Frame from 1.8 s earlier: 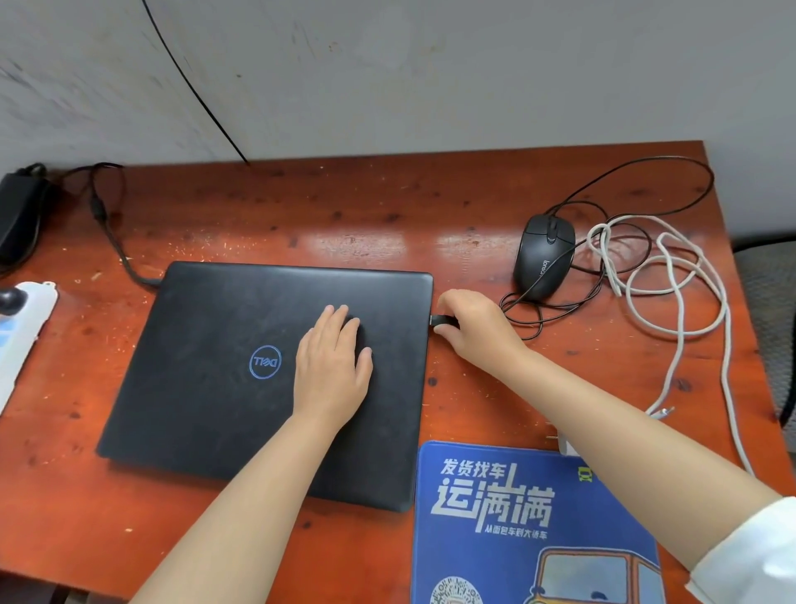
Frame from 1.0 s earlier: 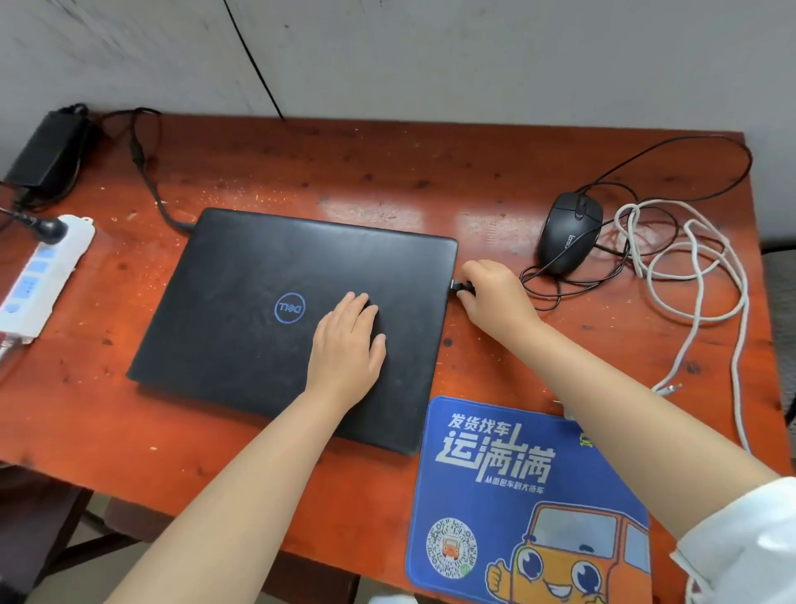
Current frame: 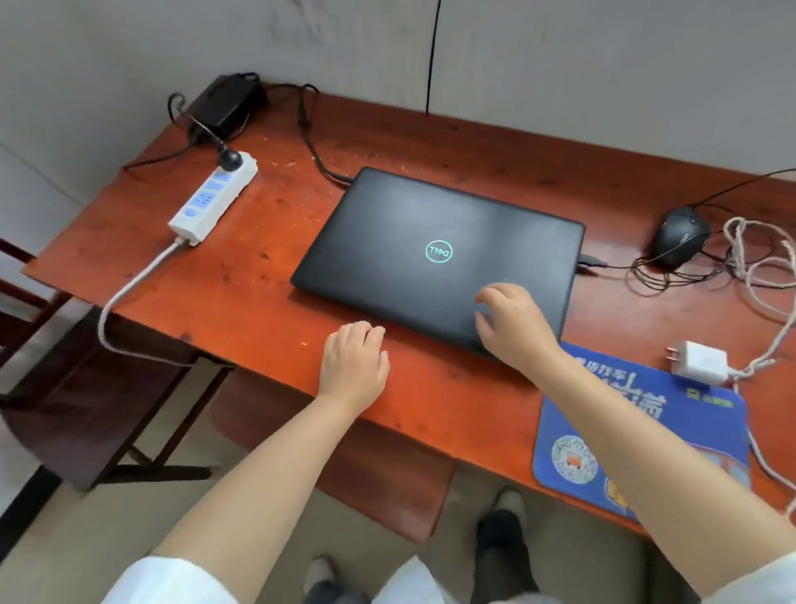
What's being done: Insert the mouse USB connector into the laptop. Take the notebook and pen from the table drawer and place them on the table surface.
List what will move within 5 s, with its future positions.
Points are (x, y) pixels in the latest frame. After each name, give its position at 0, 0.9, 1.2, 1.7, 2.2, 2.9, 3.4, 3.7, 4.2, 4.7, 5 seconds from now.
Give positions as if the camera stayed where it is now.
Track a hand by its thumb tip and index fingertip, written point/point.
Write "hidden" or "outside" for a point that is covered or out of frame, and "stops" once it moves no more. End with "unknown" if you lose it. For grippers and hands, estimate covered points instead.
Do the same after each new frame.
red-brown wooden drawer: hidden (302, 479) (302, 479) (302, 479) (302, 479) (317, 472) (323, 471) (321, 480) (295, 529) (274, 547) (282, 536)
left hand: (375, 375)/(375, 351) (239, 472)/(249, 433) (245, 471)/(249, 429) (243, 468)/(249, 434) (245, 467)/(249, 432) (264, 458)/(243, 427) (263, 447)/(244, 416) (256, 458)/(241, 429) (236, 492)/(206, 464) (241, 518)/(245, 488) (252, 454)/(243, 417)
right hand: (484, 312)/(481, 300) (283, 534)/(297, 506) (289, 513)/(313, 495) (311, 485)/(328, 476) (318, 484)/(336, 475) (378, 515)/(404, 517) (390, 521)/(415, 510) (388, 529)/(415, 526) (367, 571)/(399, 575) (296, 559)/(304, 544) (275, 532)/(289, 519)

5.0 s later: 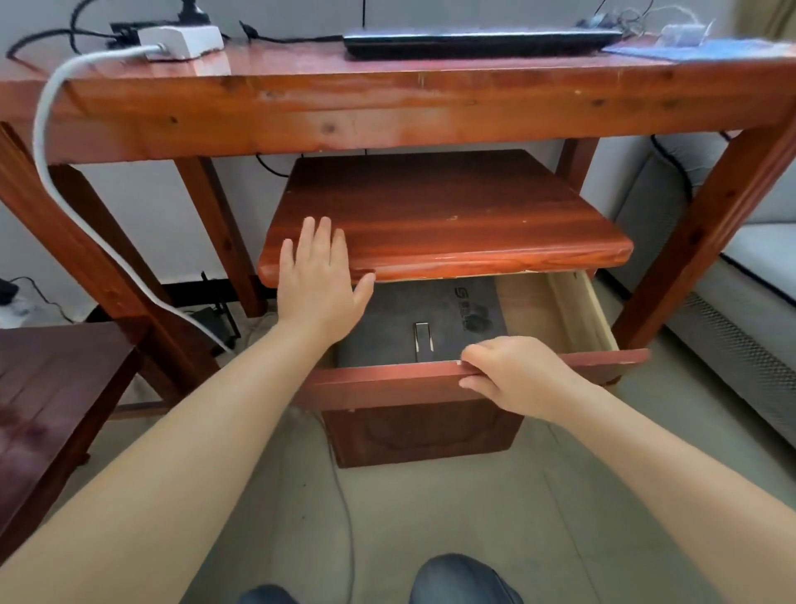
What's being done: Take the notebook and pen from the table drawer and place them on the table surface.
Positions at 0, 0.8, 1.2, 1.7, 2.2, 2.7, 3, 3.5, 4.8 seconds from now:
red-brown wooden drawer: (460, 382) (454, 416) (454, 416) (454, 416) (454, 416) (454, 416) (454, 416) (454, 416) (460, 422)
gray ring notebook with clasp: (420, 323) (422, 342) (423, 342) (410, 333) (437, 337) (453, 276) (447, 227) (390, 238) (401, 235)
clear pen with black grip: hidden (448, 401) (448, 401) (448, 401) (448, 401) (448, 401) (448, 401) (448, 401) (483, 426)
left hand: (368, 266)/(335, 221) (373, 308)/(350, 231) (372, 312)/(350, 232) (375, 312)/(352, 232) (370, 382)/(379, 350) (361, 326)/(359, 299) (339, 274)/(349, 241) (316, 284)/(336, 264) (373, 281)/(359, 245)
right hand: (450, 371)/(454, 358) (469, 333)/(483, 332) (463, 355)/(482, 347) (468, 329)/(478, 343) (504, 325)/(501, 331) (549, 237)/(529, 273) (550, 191)/(517, 229) (468, 320)/(459, 354) (512, 454)/(529, 453)

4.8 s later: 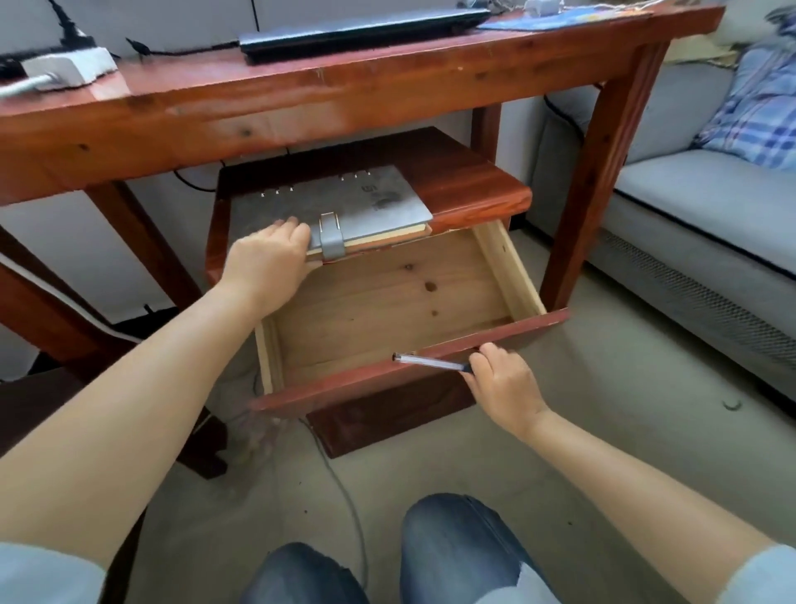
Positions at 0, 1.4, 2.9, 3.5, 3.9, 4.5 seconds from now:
red-brown wooden drawer: (417, 367) (408, 311) (383, 278) (362, 206) (362, 206) hidden
gray ring notebook with clasp: (331, 217) (311, 179) (316, 192) (239, 89) outside outside
clear pen with black grip: (435, 364) (345, 347) (337, 302) (356, 58) outside outside
left hand: (314, 262)/(294, 233) (263, 195)/(232, 184) (264, 221)/(236, 208) (187, 103)/(139, 75) outside outside
right hand: (467, 385)/(479, 378) (365, 323)/(384, 314) (361, 293)/(368, 285) (400, 110)/(414, 130) outside outside

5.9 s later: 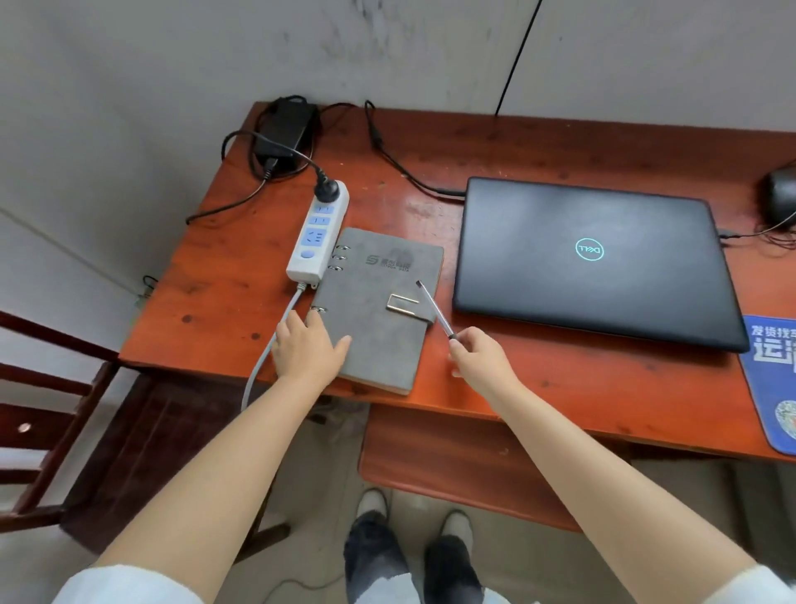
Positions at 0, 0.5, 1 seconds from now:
clear pen with black grip: (439, 314) (427, 298) (446, 306)
right hand: (450, 340)/(445, 345) (434, 327)/(430, 331) (443, 327)/(454, 338)

